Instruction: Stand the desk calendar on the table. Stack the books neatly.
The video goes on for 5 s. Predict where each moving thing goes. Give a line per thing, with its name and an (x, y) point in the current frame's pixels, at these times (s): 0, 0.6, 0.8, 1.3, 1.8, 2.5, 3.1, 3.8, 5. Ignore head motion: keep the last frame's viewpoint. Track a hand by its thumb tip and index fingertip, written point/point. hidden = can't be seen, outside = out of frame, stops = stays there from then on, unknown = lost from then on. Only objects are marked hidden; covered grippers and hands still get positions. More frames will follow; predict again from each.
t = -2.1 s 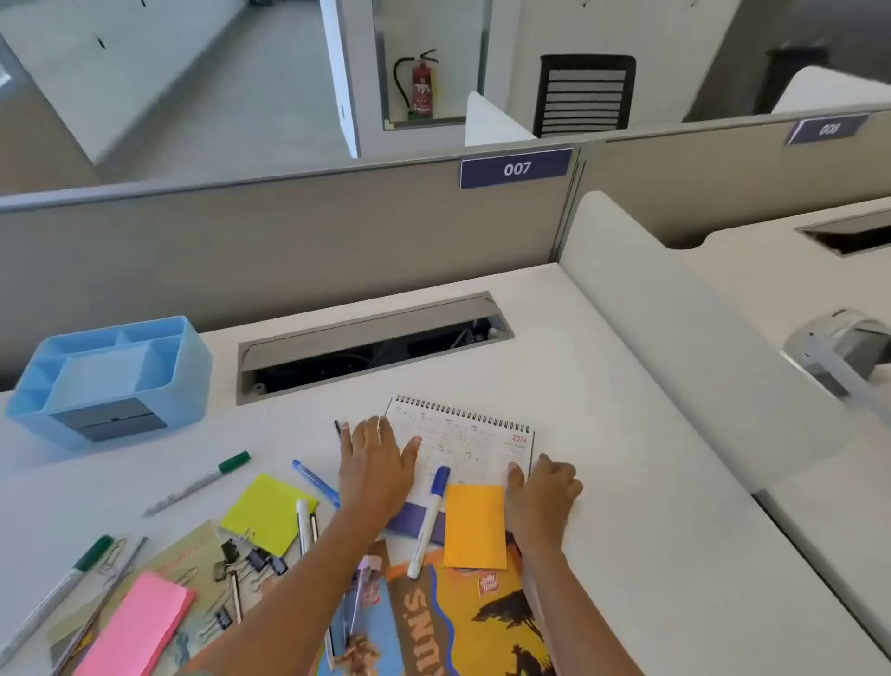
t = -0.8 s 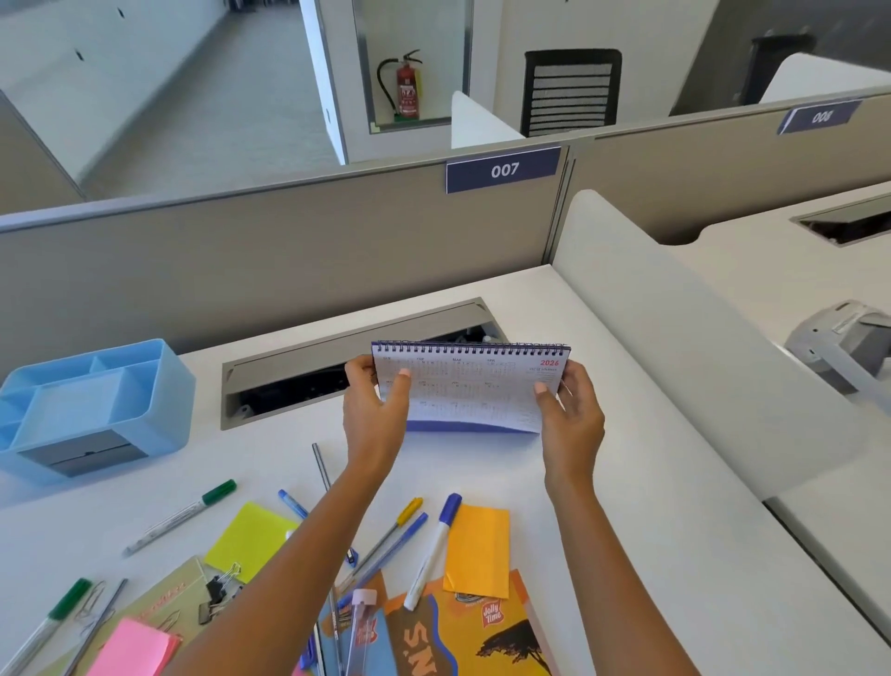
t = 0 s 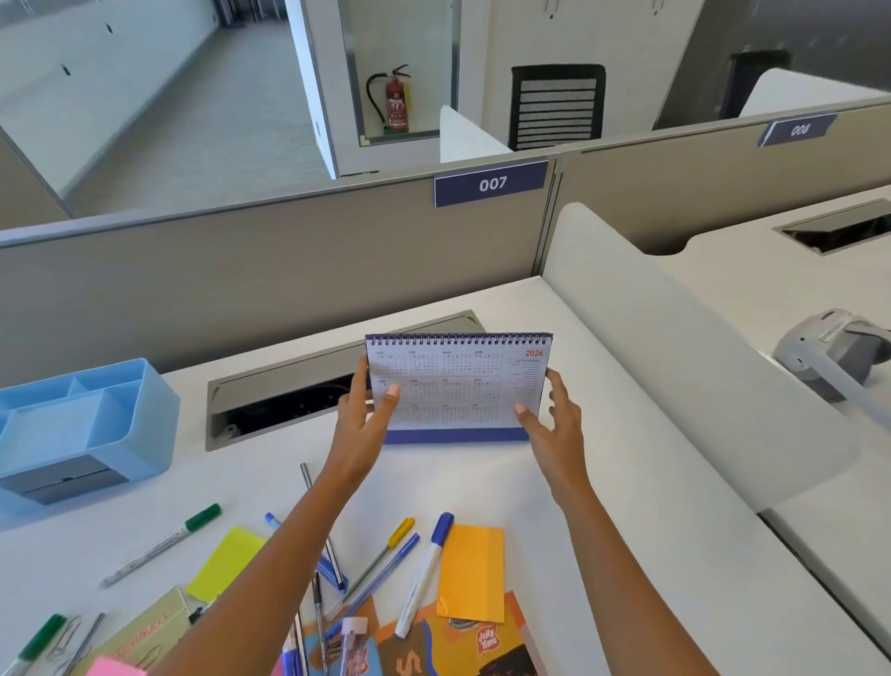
olive Statue of Liberty notebook: (146, 641) (146, 641) (146, 641) (146, 641) (146, 641) (146, 641) (146, 641) outside outside
thin grey striped pen: (82, 644) (82, 644) (82, 644) (82, 644) (82, 644) (82, 644) (82, 644) (82, 644) outside
left hand: (395, 389)/(369, 352) (405, 409)/(366, 360) (395, 433)/(362, 379) (378, 444)/(346, 404) (347, 576)/(337, 524) outside outside outside outside
right hand: (518, 401)/(549, 367) (506, 430)/(553, 380) (506, 441)/(555, 390) (516, 424)/(562, 397) (516, 498)/(547, 475) outside/(266, 668) outside outside outside

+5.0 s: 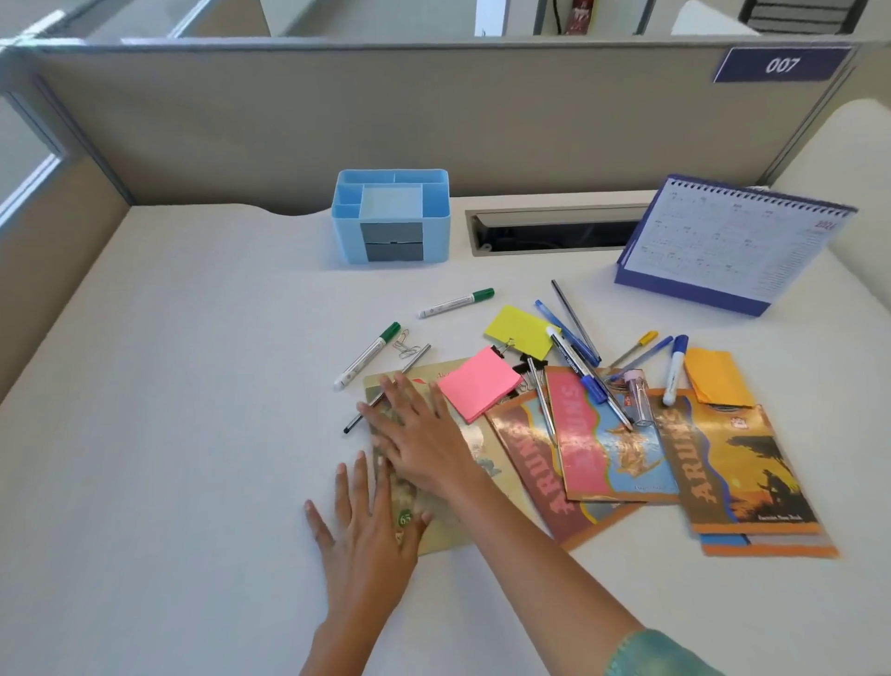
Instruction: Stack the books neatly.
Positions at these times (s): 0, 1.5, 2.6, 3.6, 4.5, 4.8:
olive Statue of Liberty notebook: (443, 460) (277, 533) (282, 484) (279, 439) stops
pink and blue notebook: (613, 439) (613, 439) (613, 439) (613, 439) (545, 484) (537, 477)
white marker with green cap: (368, 355) (368, 355) (414, 340) (403, 347) stops
thin grey striped pen: (387, 389) (365, 401) (424, 381) (420, 391) stops
left hand: (423, 510)/(376, 453) (212, 562)/(181, 530) (209, 499)/(186, 475) (278, 465)/(256, 438) (497, 538)/(474, 497) (487, 510)/(470, 472)
right hand: (378, 431)/(364, 397) (336, 540)/(343, 483) (429, 385)/(399, 377) (394, 447)/(405, 410) (562, 542)/(613, 524) (552, 524)/(597, 515)

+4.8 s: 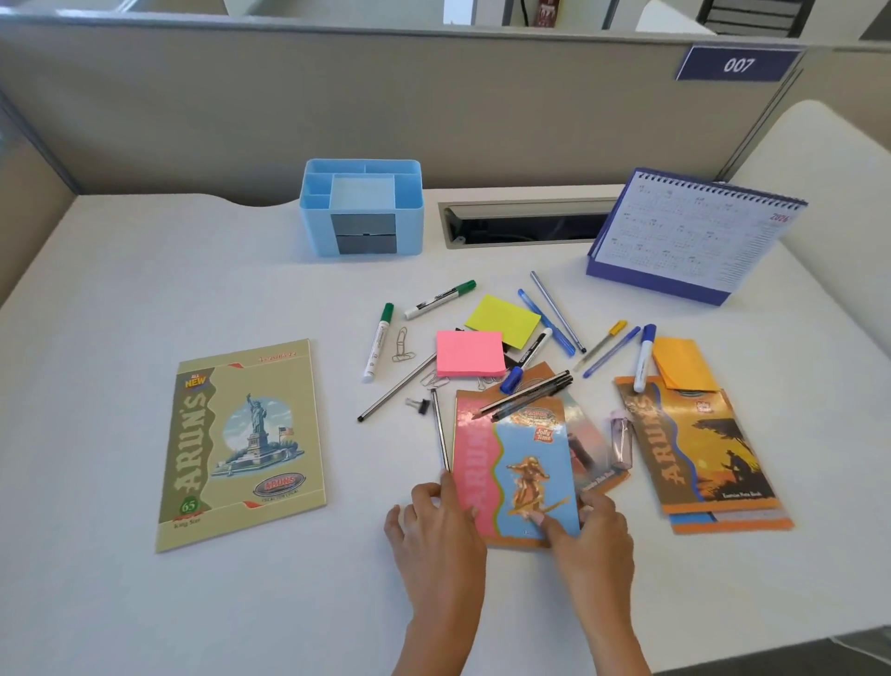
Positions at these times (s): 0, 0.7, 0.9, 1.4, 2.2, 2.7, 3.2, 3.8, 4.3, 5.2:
pink and blue notebook: (515, 467) (428, 477) (312, 456) (216, 440) (204, 443) (204, 443) (204, 443) (204, 443) (204, 443) hidden
maroon ship notebook: (585, 439) (585, 439) (585, 439) (585, 439) (555, 439) (521, 486) (524, 476) (446, 473) (251, 445) (214, 439)
left hand: (466, 502)/(449, 465) (365, 510)/(358, 492) (261, 496)/(250, 483) (160, 487)/(151, 478) (374, 479)/(373, 456) (481, 518)/(485, 492) (480, 504)/(490, 490) (386, 485)/(391, 471) (179, 467)/(172, 461) (214, 458)/(195, 438)
right hand: (531, 512)/(574, 501) (472, 527)/(468, 510) (368, 481)/(364, 491) (279, 451)/(291, 443) (506, 474)/(518, 454) (546, 507)/(594, 490) (575, 496)/(567, 474) (502, 494)/(498, 482) (303, 454)/(311, 441) (416, 434)/(418, 417)

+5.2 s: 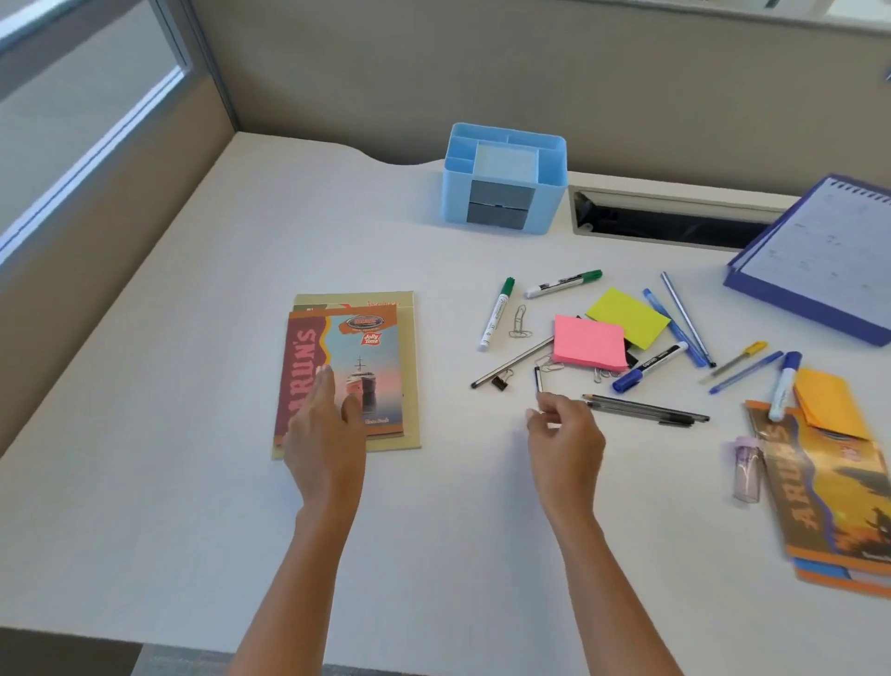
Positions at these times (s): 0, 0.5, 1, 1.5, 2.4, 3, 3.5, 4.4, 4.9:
orange sunset notebook: (828, 488) (823, 492) (708, 471) (646, 455) (561, 375) (346, 365) stops
blue basketball notebook: (842, 577) (842, 577) (842, 577) (842, 577) (842, 577) (842, 577) (842, 577) (764, 506) (716, 485)
left hand: (347, 392)/(333, 370) (568, 437)/(552, 408) (651, 483)/(650, 445) (590, 470)/(580, 427) (496, 396)/(501, 387) (284, 385)/(285, 370) (402, 389)/(395, 364) (716, 502)/(697, 500) (647, 469)/(640, 466)
right hand: (536, 413)/(538, 396) (842, 529)/outside (730, 515)/(804, 519) (671, 489)/(726, 489) (621, 411)/(626, 403) (404, 373)/(405, 387) (567, 400)/(561, 389) (768, 531)/(818, 551) (752, 510)/(755, 505)

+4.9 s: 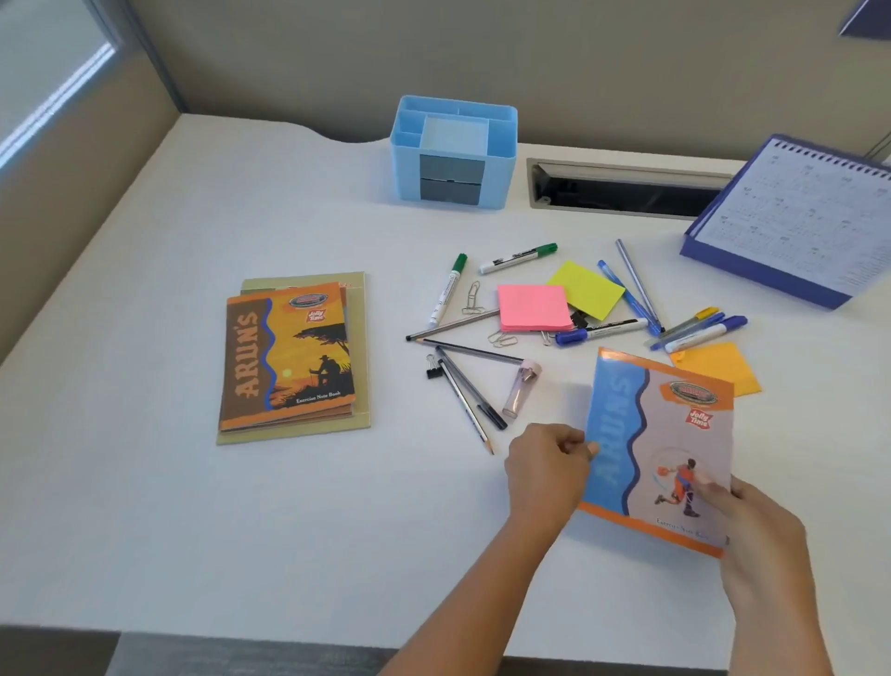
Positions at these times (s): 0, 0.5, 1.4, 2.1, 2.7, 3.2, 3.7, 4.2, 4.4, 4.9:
olive Statue of Liberty notebook: (359, 351) (359, 351) (359, 351) (270, 209) (274, 218) (289, 163) (311, 158) (303, 136) (304, 129) (304, 125)
blue basketball notebook: (659, 450) (446, 361) (300, 351) (292, 271) (302, 289) (307, 245) (309, 225) (306, 192) (307, 183) (308, 178)
left hand: (588, 437)/(584, 435) (380, 375)/(382, 375) (246, 341)/(232, 357) (244, 288)/(221, 243) (246, 314)/(228, 279) (245, 265)/(247, 249) (247, 235)/(248, 224) (254, 200)/(254, 196) (257, 189)/(256, 187) (257, 184)/(257, 178)
right hand: (688, 472)/(691, 468) (495, 376)/(502, 343) (326, 332)/(349, 348) (334, 281)/(340, 256) (353, 313)/(353, 284) (350, 278)/(347, 263) (342, 246)/(346, 245) (350, 209)/(362, 203) (350, 196)/(359, 201) (348, 189)/(360, 196)

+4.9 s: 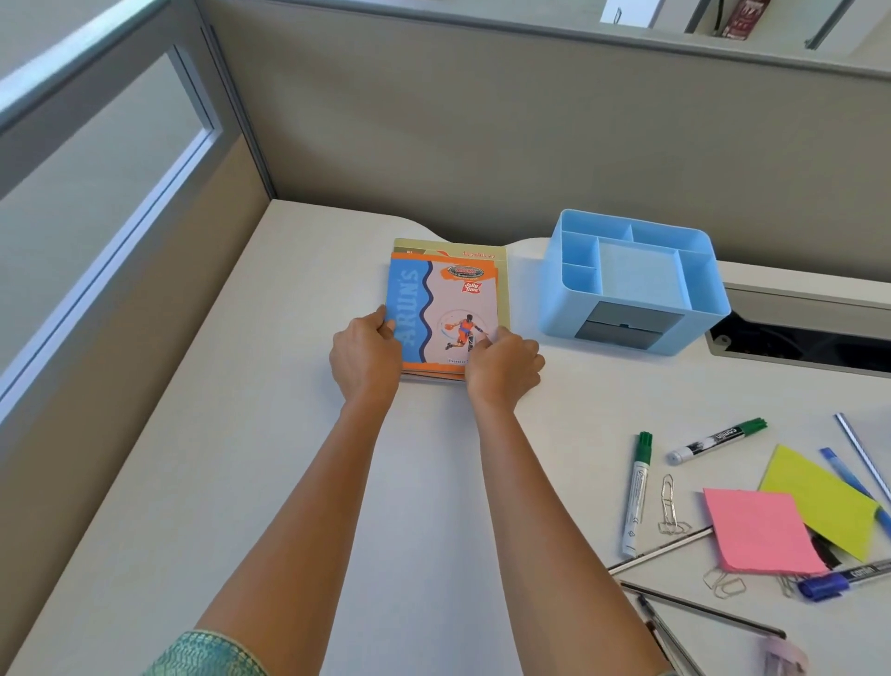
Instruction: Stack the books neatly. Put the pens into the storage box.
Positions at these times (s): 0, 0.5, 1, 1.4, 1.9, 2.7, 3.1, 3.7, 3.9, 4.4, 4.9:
olive Statue of Liberty notebook: (452, 256) (459, 258) (499, 255) stops
white marker with green cap: (636, 493) (636, 493) (636, 493) (633, 490) (608, 350) (566, 209) (578, 224) stops
green-capped marker with black label: (717, 440) (717, 440) (717, 440) (717, 440) (717, 440) (706, 434) (707, 422) (664, 352) (627, 253) (578, 202) (572, 206)
left hand: (378, 320)/(374, 306) (381, 316)/(365, 307) (551, 421)/(540, 394) (641, 445)/(630, 446) (598, 303)/(575, 305) (571, 188)/(556, 195) (576, 212)/(558, 200) (677, 305)/(660, 305) (625, 213)/(619, 218) (581, 174)/(559, 176) (584, 192)/(553, 188)
right hand: (493, 331)/(500, 333) (508, 345)/(521, 333) (635, 456)/(668, 468) (636, 459)/(656, 477) (651, 418)/(643, 413) (709, 415)/(738, 419) (715, 415)/(720, 411) (684, 378)/(678, 371) (690, 416)/(687, 407) (762, 463)/(767, 451) outside

